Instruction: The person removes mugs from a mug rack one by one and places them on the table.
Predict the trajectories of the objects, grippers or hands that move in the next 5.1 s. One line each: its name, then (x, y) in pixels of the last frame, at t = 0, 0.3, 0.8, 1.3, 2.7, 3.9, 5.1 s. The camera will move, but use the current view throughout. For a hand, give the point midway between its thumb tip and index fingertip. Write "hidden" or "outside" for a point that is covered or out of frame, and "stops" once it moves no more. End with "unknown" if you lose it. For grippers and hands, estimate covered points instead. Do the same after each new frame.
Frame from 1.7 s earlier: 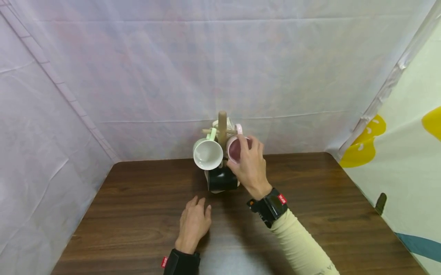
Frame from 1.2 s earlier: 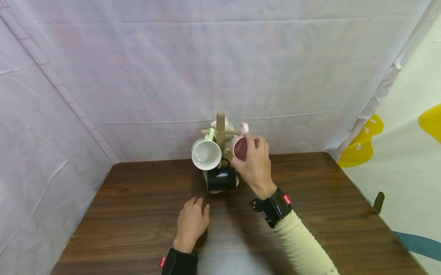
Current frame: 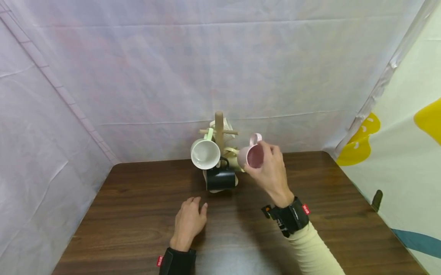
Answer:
pink mug: (251, 155) (251, 161) (251, 173) (250, 181) (246, 198) (237, 218) (232, 224)
left hand: (202, 201) (203, 201) (202, 199) (203, 198) (209, 194) (219, 195) (217, 205)
right hand: (250, 155) (251, 160) (249, 170) (247, 177) (242, 192) (232, 214) (227, 220)

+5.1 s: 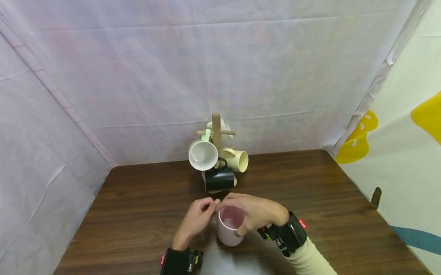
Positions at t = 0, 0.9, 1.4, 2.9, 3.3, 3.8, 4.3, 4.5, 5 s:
pink mug: (231, 225) (228, 219) (223, 216) (194, 209) (186, 208) (176, 207) (165, 208) (161, 209) (150, 210)
left hand: (216, 206) (210, 207) (205, 207) (175, 204) (168, 204) (156, 205) (145, 208) (140, 210) (129, 212)
right hand: (226, 221) (224, 214) (228, 207) (231, 203) (228, 201) stops

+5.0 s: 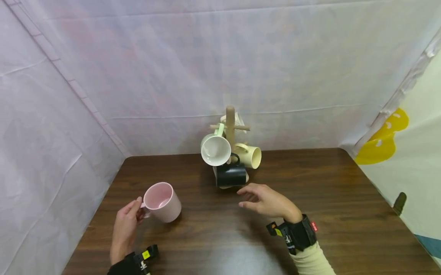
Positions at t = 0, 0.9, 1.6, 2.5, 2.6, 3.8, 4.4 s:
pink mug: (162, 202) (152, 202) (143, 205) (139, 207) stops
left hand: (141, 203) (131, 206) (123, 209) (120, 212) stops

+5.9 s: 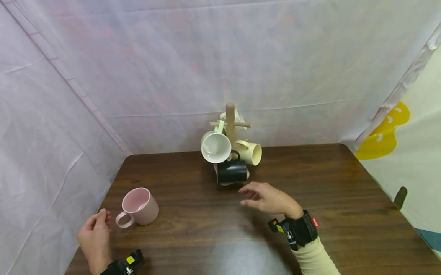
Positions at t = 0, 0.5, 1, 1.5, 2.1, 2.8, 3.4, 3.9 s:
left hand: (108, 209) (122, 202) (132, 202) (141, 199) (154, 197) (159, 196) (170, 195) (175, 195)
right hand: (238, 198) (240, 197) (241, 195) (241, 191) (241, 182) (235, 174) (224, 154) (216, 148)

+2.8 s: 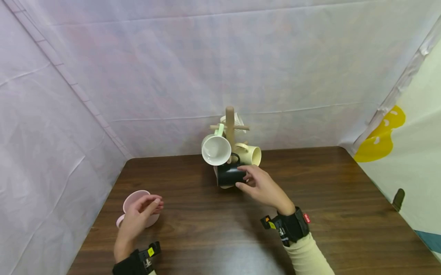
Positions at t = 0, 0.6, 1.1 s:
left hand: (160, 198) (171, 197) (176, 198)
right hand: (235, 176) (224, 157) (217, 150)

